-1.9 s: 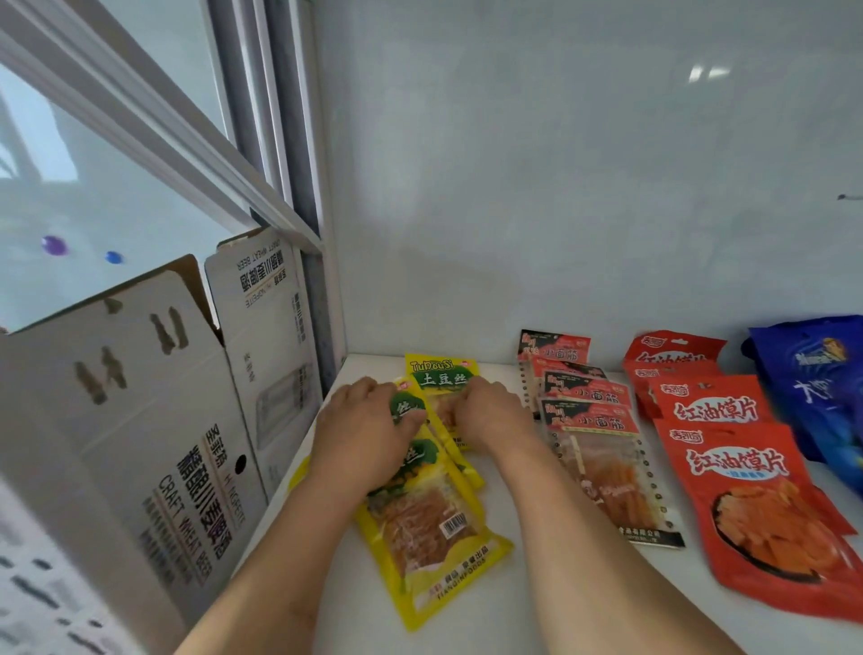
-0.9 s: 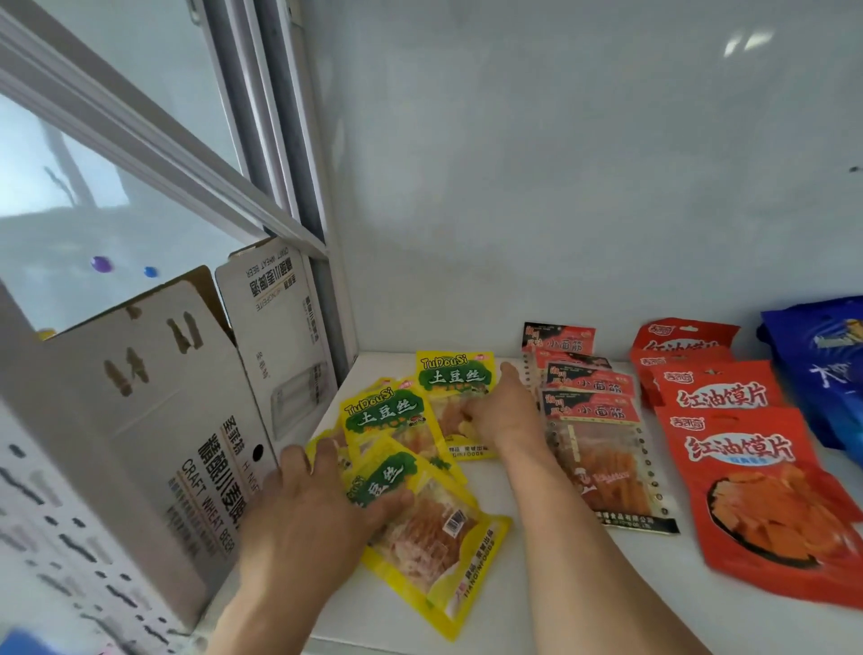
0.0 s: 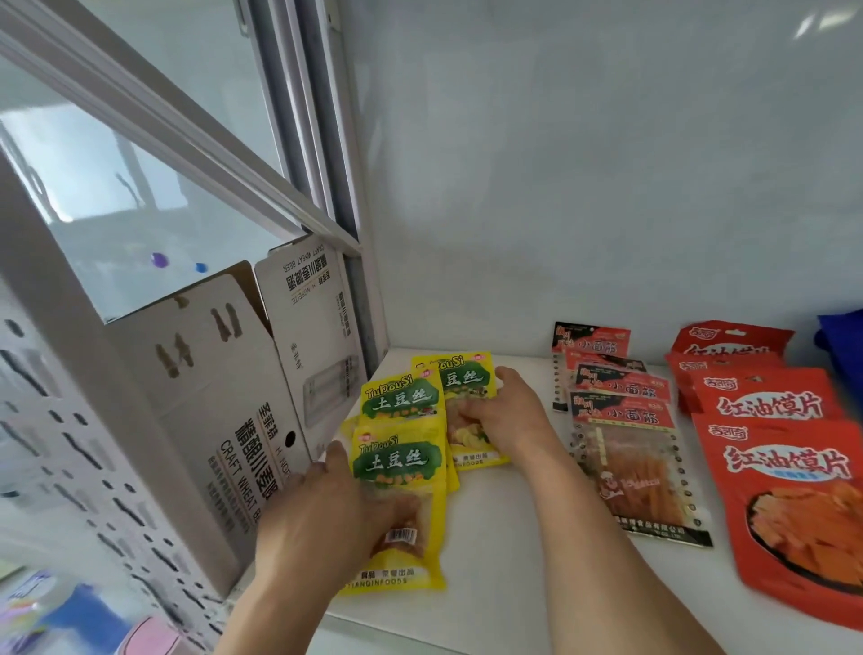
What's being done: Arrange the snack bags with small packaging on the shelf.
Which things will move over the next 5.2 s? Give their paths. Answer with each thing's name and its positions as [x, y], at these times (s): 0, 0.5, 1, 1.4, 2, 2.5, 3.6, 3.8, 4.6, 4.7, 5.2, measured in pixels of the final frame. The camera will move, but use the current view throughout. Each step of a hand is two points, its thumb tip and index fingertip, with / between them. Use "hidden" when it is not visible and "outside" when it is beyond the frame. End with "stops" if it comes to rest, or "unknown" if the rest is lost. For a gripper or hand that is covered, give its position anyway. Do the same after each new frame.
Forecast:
yellow shredded potato snack bag: [464, 408] [487, 389] [495, 365] [520, 354] [509, 336] stops
yellow shredded potato snack bag: [392, 500] [381, 442] [403, 360] [449, 358] [500, 393] [492, 394] [462, 365] stops
yellow shredded potato snack bag: [405, 409] [405, 409] [405, 409] [405, 409] [405, 409] [405, 409] [397, 440] [415, 425] [460, 414] [461, 414] [450, 386]
yellow shredded potato snack bag: [347, 434] [347, 434] [347, 434] [347, 434] [347, 434] [347, 434] [367, 394] [362, 425] [364, 427] [390, 432] [466, 466]
left hand: [421, 485]/[342, 444] [391, 429]/[371, 377] [399, 361]/[393, 337] [444, 353]/[445, 330] [494, 390]/[479, 366] [459, 371]/[440, 353] [360, 391]/[337, 390] [351, 398]/[363, 405] [339, 420]/[358, 424] [359, 417]/[377, 426] [435, 446]/[415, 433]
right hand: [458, 404]/[474, 385] [500, 378]/[496, 375] [511, 364]/[509, 360] [532, 347]/[530, 357] [511, 360]/[514, 356] [510, 359]/[537, 346] [416, 413]/[429, 408] [432, 396]/[438, 400] [502, 381]/[514, 365] [508, 380]/[515, 373] [502, 371]/[524, 388]

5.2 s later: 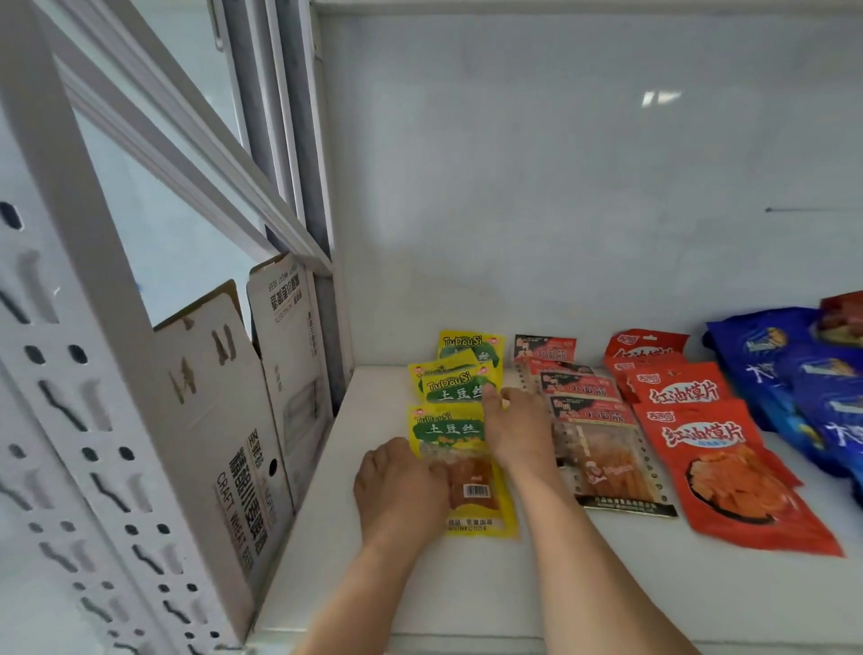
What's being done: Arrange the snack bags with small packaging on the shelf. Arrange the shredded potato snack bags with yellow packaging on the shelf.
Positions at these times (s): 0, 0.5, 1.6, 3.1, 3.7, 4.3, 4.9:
yellow shredded potato snack bag: [472, 348] [472, 348] [472, 348] [451, 350] stops
yellow shredded potato snack bag: [431, 369] [431, 369] [451, 362] [439, 369] [444, 362] stops
yellow shredded potato snack bag: [458, 394] [462, 392] [456, 392] [441, 393] [443, 385] [434, 384] [448, 385]
yellow shredded potato snack bag: [461, 470] [468, 471] [470, 478] [467, 466] [462, 462] [457, 451] [449, 456]
left hand: [431, 455]/[405, 446] [453, 414]/[416, 402] [471, 405]/[433, 379] [478, 443]/[449, 404] [461, 413]/[413, 404] [518, 408]/[471, 360] [622, 478]/[589, 424]
right hand: [485, 380]/[497, 394] [486, 393]/[508, 384] [463, 353]/[483, 336] [445, 367]/[475, 347] [474, 358]/[491, 361] [513, 340]/[515, 338] [596, 366]/[584, 378]

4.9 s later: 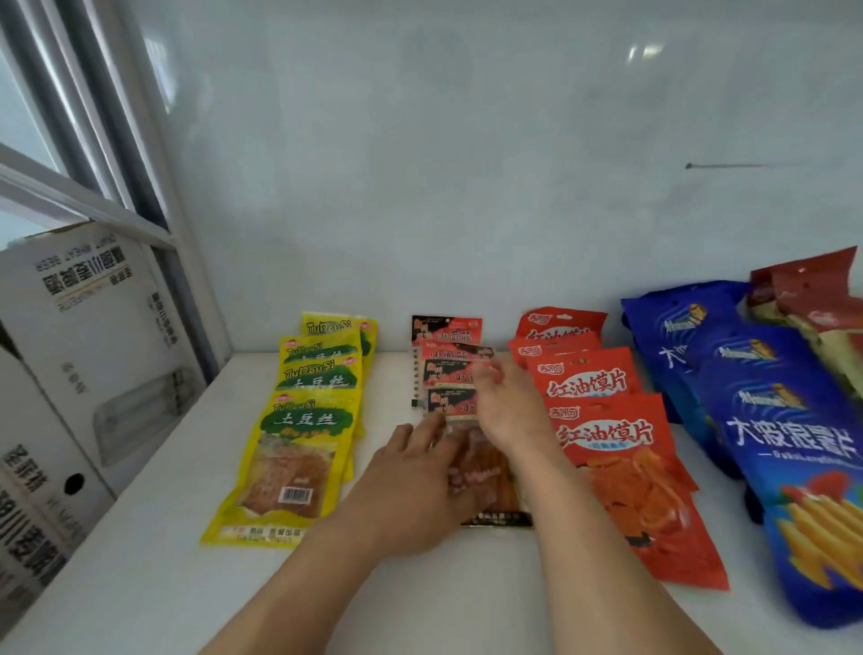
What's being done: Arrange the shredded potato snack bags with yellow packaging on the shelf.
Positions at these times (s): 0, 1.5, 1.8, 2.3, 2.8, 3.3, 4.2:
bunch of small red-and-black clear snack packets: [458, 412] [437, 414] [437, 414] [441, 418] [437, 421] [442, 418] [428, 426]
left hand: [487, 486]/[468, 420] [476, 476]/[465, 419] [474, 475]/[470, 421] [467, 425]/[433, 383] [466, 434]/[437, 389] [472, 428]/[442, 390] [607, 456]/[557, 401]
right hand: [475, 354]/[472, 365] [440, 330]/[449, 351] [437, 329]/[439, 344] [440, 335]/[438, 346] [442, 362]/[437, 366] [464, 331]/[465, 318] [602, 401]/[639, 379]

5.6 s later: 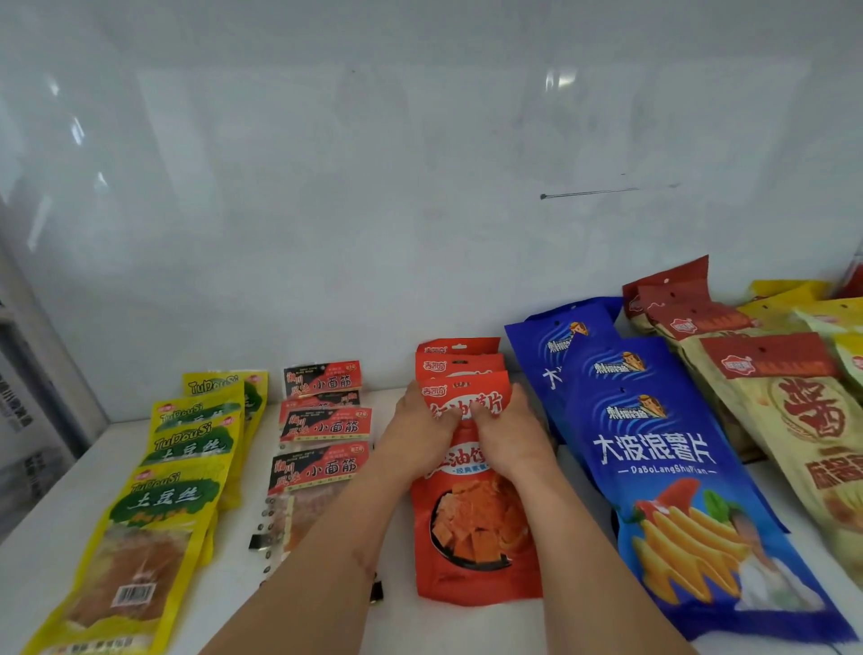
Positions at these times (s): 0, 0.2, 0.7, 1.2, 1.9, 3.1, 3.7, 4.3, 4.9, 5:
bunch of blue potato chip bags: [654, 462] [654, 462] [654, 462] [654, 462] [654, 462] [654, 462] [643, 455] [631, 450] [623, 450] [621, 450]
left hand: [467, 401]/[441, 385] [459, 414]/[437, 403] [481, 443]/[431, 410] [501, 496]/[460, 433] [514, 536]/[477, 459] [522, 518]/[472, 451] [658, 461]/[592, 435] [605, 418]/[586, 406] [592, 409]/[575, 407] [594, 410]/[575, 406]
right hand: [468, 400]/[496, 390] [472, 402]/[495, 395] [487, 396]/[493, 401] [455, 350]/[474, 348] [423, 379]/[436, 372] [508, 394]/[514, 362] [661, 417]/[689, 380] [650, 376]/[661, 347] [634, 388]/[644, 394] [632, 381]/[642, 382]

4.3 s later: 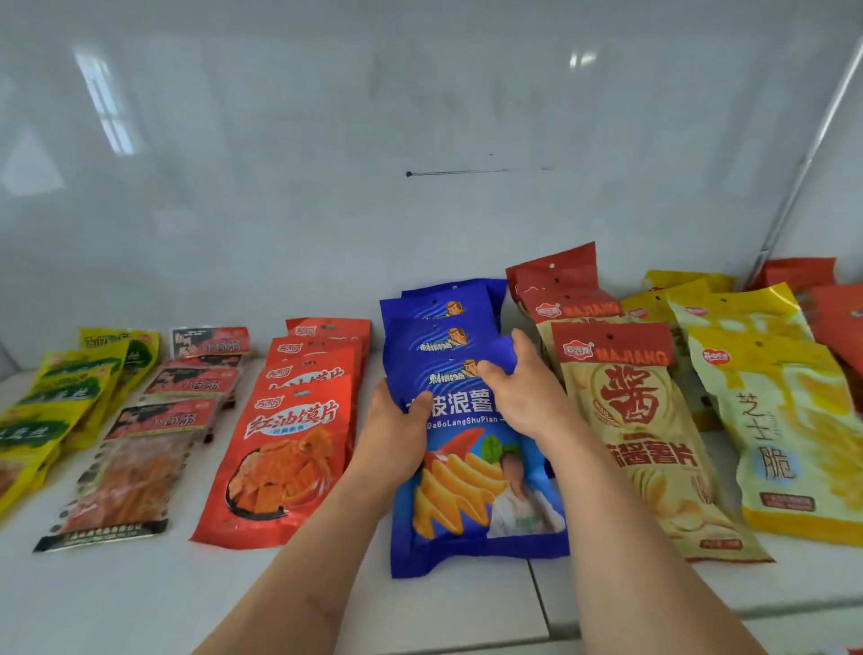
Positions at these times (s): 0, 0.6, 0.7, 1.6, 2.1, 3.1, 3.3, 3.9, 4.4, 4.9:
bunch of blue potato chip bags: [464, 425] [463, 425] [463, 426] [475, 427] [460, 419] [451, 423] [447, 421] [450, 424] [445, 431] [445, 431]
bunch of beige-and-red potato chip bags: [623, 402] [623, 402] [623, 402] [623, 402] [623, 402] [623, 402] [623, 402] [623, 402] [614, 410] [602, 411]
left hand: [429, 393]/[418, 380] [426, 384]/[418, 381] [429, 385]/[419, 381] [456, 394]/[419, 350] [494, 466]/[467, 408] [485, 480]/[458, 415] [483, 477]/[455, 414] [527, 440]/[479, 368] [632, 404]/[581, 402] [626, 375]/[586, 375]
right hand: [484, 356]/[516, 330] [476, 367]/[498, 375] [475, 360]/[501, 363] [453, 312]/[488, 288] [430, 335]/[457, 317] [458, 346]/[489, 335] [454, 358]/[483, 338] [519, 332]/[537, 311] [638, 361]/[664, 345] [628, 345]/[663, 337]

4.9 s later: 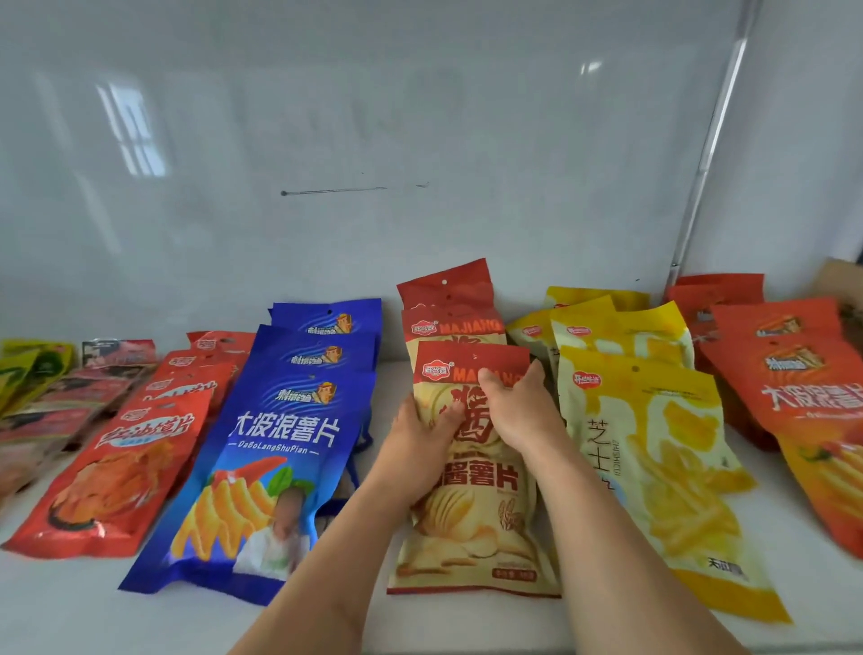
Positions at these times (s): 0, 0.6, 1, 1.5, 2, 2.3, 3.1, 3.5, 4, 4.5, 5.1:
bunch of beige-and-red potato chip bags: [469, 432] [465, 437] [464, 435] [465, 438] [466, 444] [464, 449] [458, 446] [462, 442] [457, 447] [456, 436] [453, 434]
left hand: [464, 395]/[442, 394] [456, 389]/[437, 393] [462, 378]/[433, 386] [457, 379]/[432, 386] [464, 383]/[432, 385] [461, 387]/[426, 387] [449, 383]/[378, 349] [486, 442]/[446, 386] [482, 439]/[443, 387] [480, 435]/[439, 381] [472, 424]/[430, 376]
right hand: [488, 364]/[541, 356] [478, 368]/[515, 359] [471, 363]/[492, 358] [478, 365]/[498, 357] [478, 367]/[498, 366] [479, 366]/[501, 370] [463, 322]/[516, 298] [425, 326]/[448, 311] [420, 333]/[442, 336] [470, 314]/[483, 335] [485, 356]/[500, 367]

